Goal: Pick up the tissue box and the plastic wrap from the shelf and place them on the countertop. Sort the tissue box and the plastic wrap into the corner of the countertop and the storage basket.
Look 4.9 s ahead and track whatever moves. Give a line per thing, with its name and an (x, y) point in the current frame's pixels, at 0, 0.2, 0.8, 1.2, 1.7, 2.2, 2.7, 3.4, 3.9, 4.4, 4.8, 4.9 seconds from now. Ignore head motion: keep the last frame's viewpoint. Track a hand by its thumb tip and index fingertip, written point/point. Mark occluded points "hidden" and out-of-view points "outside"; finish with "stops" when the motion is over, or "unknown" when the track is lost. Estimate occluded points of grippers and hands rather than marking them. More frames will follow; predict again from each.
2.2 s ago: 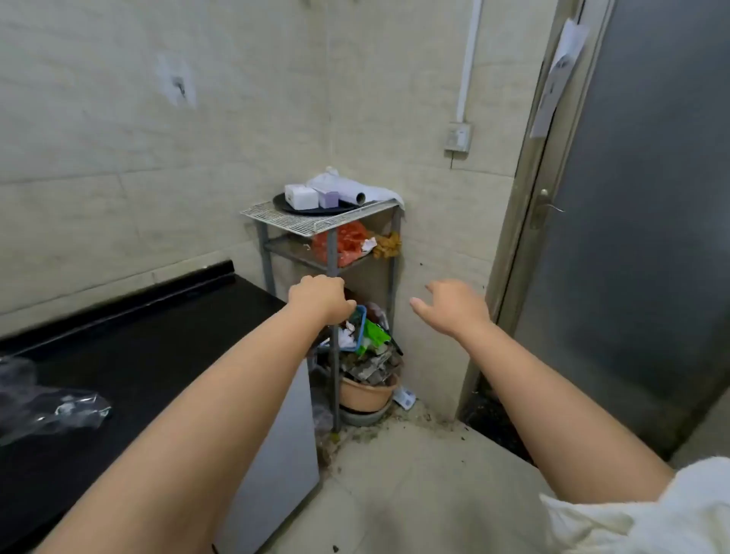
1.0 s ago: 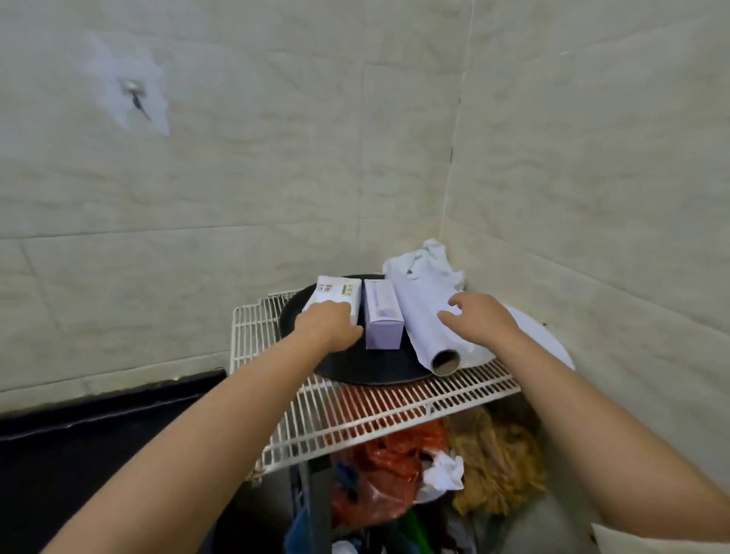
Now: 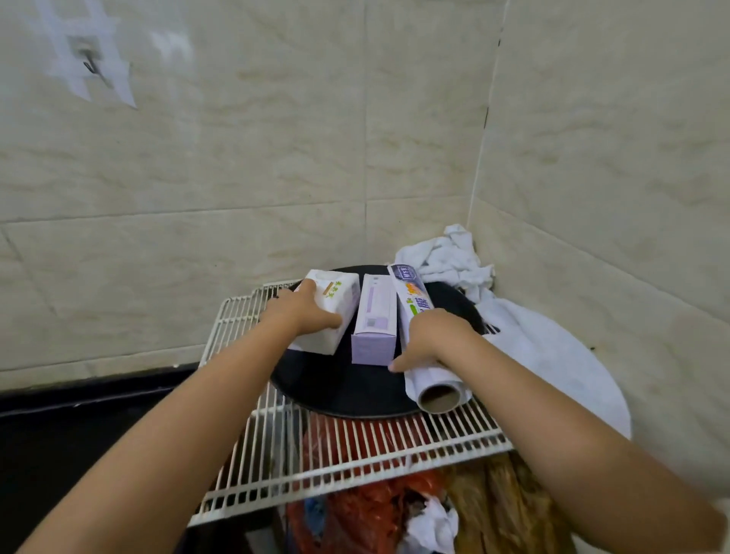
full white tissue pack: (326, 308) (327, 307) (329, 306) (326, 310) (321, 319) (308, 304) (187, 332) hidden outside outside outside outside
thick plastic wrap roll: (421, 334) (421, 330) (427, 325) (428, 326) (428, 327) (443, 333) (352, 292) outside outside outside outside outside
white printed paper wrapper: (420, 326) (419, 318) (425, 313) (426, 316) (427, 319) (443, 333) (352, 298) outside outside outside outside outside
left hand: (337, 323)/(310, 287) (339, 320)/(309, 283) (337, 325)/(315, 279) (331, 330)/(309, 281) (326, 343)/(307, 287) (311, 327)/(282, 270) (194, 379)/(134, 316) unknown
right hand: (386, 366)/(422, 351) (398, 364)/(425, 322) (392, 361)/(445, 311) (425, 360)/(449, 315) (422, 362)/(449, 330) (425, 365)/(455, 333) (329, 325)/(365, 297) outside outside outside outside outside

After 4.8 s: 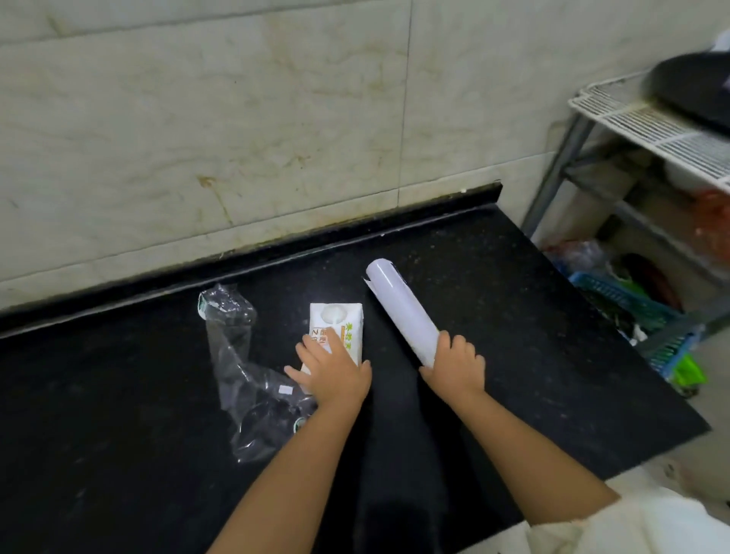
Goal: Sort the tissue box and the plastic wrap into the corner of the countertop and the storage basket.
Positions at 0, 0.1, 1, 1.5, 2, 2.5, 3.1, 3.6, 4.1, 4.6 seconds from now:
full white tissue pack: (335, 340) (334, 342) hidden hidden hidden (338, 351) (338, 351) (338, 351) (329, 346) (336, 364)
purple and white carton: outside outside outside outside outside (660, 159) (503, 346) (508, 340) stops
white printed paper wrapper: (414, 326) (424, 330) (431, 322) stops
left hand: (364, 362)/(326, 329) (375, 353)/(348, 323) outside outside outside/(697, 111) (703, 261)/(650, 254) outside (427, 456)/(390, 444) (263, 453)/(236, 448) (130, 547)/(109, 523)
right hand: (419, 365)/(441, 336) (424, 355)/(447, 333) outside outside outside outside (600, 398)/(585, 368) (486, 394)/(479, 358) (289, 362)/(322, 315) (308, 365)/(325, 324)

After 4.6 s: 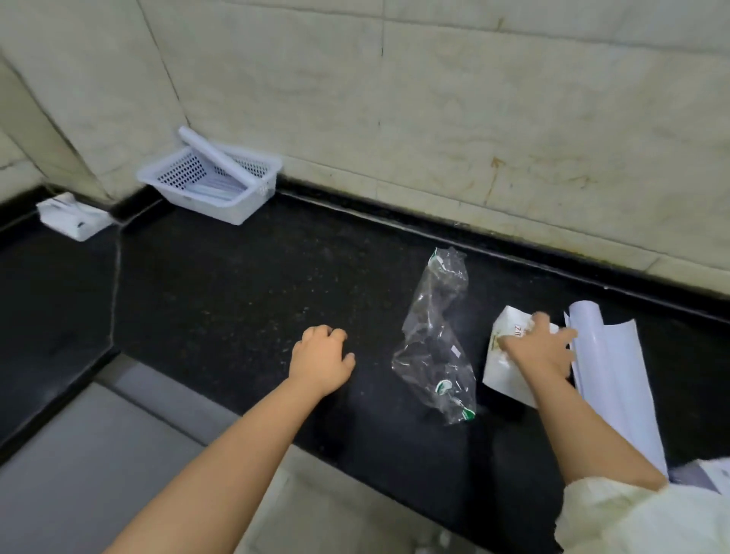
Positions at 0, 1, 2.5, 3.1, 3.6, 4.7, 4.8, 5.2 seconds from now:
full white tissue pack: (517, 356) (126, 285) (106, 227) (77, 217) (68, 206) hidden hidden hidden
opened white tissue pack: (74, 217) (74, 217) (45, 220) (38, 239) (24, 224) hidden hidden hidden
left hand: (351, 350)/(341, 331) outside (29, 227)/(26, 236) (24, 286)/(29, 265) (34, 222)/(38, 222) (463, 384)/(470, 356) (506, 403)/(510, 374) (557, 412)/(554, 387)
right hand: (504, 338)/(534, 320) (92, 288)/(114, 255) (83, 226)/(103, 196) (59, 217)/(74, 197) (66, 210)/(81, 202) (536, 440)/(573, 440) (609, 477)/(641, 476) (713, 509)/outside

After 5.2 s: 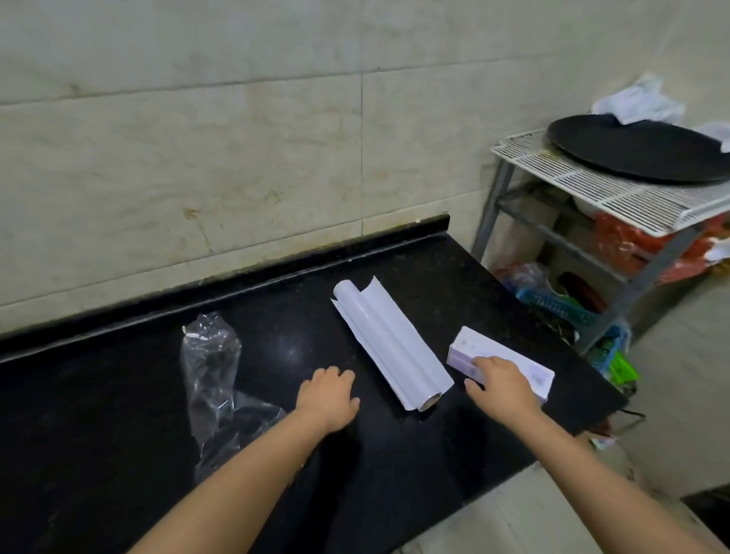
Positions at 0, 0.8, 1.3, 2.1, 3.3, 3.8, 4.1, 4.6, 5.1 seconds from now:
thick plastic wrap roll: (388, 345) (378, 334) (278, 362) outside outside outside outside outside outside
white printed paper wrapper: (399, 340) (380, 341) (302, 371) outside (118, 544) stops
left hand: (359, 394)/(349, 372) (297, 374)/(286, 369) (217, 437)/(199, 427) outside outside outside outside outside outside
right hand: (465, 377)/(472, 363) (371, 367)/(391, 318) (283, 390)/(288, 363) outside outside outside outside outside outside

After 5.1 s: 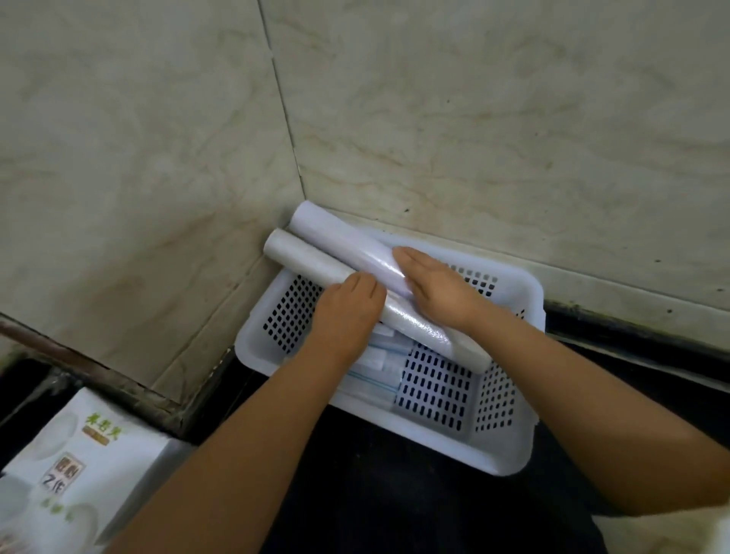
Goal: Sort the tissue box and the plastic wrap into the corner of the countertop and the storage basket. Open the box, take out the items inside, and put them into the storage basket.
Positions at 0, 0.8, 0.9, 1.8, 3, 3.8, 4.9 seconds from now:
thick plastic wrap roll: (382, 265) (414, 302) stops
thin plastic wrap roll: (376, 300) (385, 324) stops
left hand: (357, 342)/(369, 321) (577, 498)/(549, 447) outside/(645, 503) unknown
right hand: (408, 281)/(396, 244) (681, 524)/(655, 444) outside unknown

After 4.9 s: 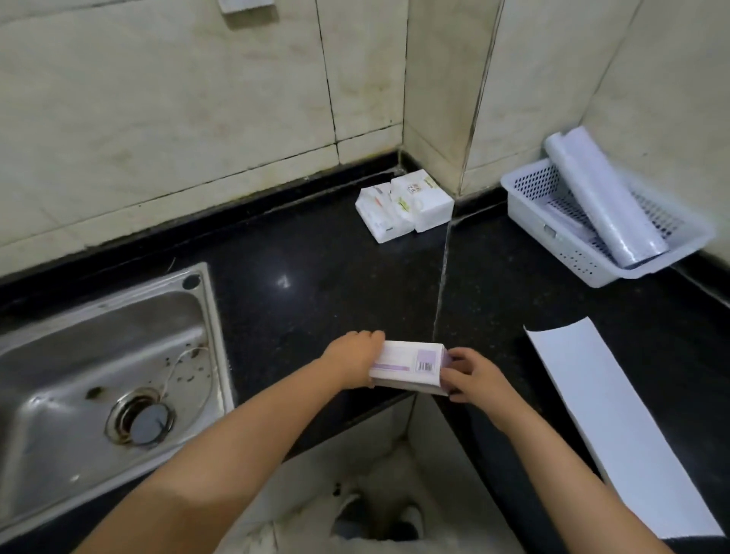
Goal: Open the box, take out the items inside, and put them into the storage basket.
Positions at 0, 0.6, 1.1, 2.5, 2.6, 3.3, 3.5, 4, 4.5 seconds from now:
purple and white carton: (407, 366) (401, 367) (398, 362) (383, 358) (382, 365) (398, 401) (391, 393) (359, 363) (356, 365)
bundle of clear plastic bags: hidden hidden hidden (431, 346) (435, 358) (413, 359) (407, 359) (392, 359) (396, 369)
left hand: (372, 380)/(376, 341) (367, 382)/(376, 342) (367, 382)/(376, 339) (362, 384)/(363, 341) (362, 388)/(363, 346) (346, 416)/(360, 386) (365, 394)/(371, 362) (340, 390)/(343, 352) (341, 386)/(351, 353)
right hand: (436, 369)/(438, 355) (458, 374)/(447, 366) (443, 353)/(438, 352) (426, 357)/(431, 320) (418, 366)/(429, 327) (432, 418)/(438, 413) (426, 411)/(427, 387) (404, 379)/(407, 335) (384, 382)/(377, 335)

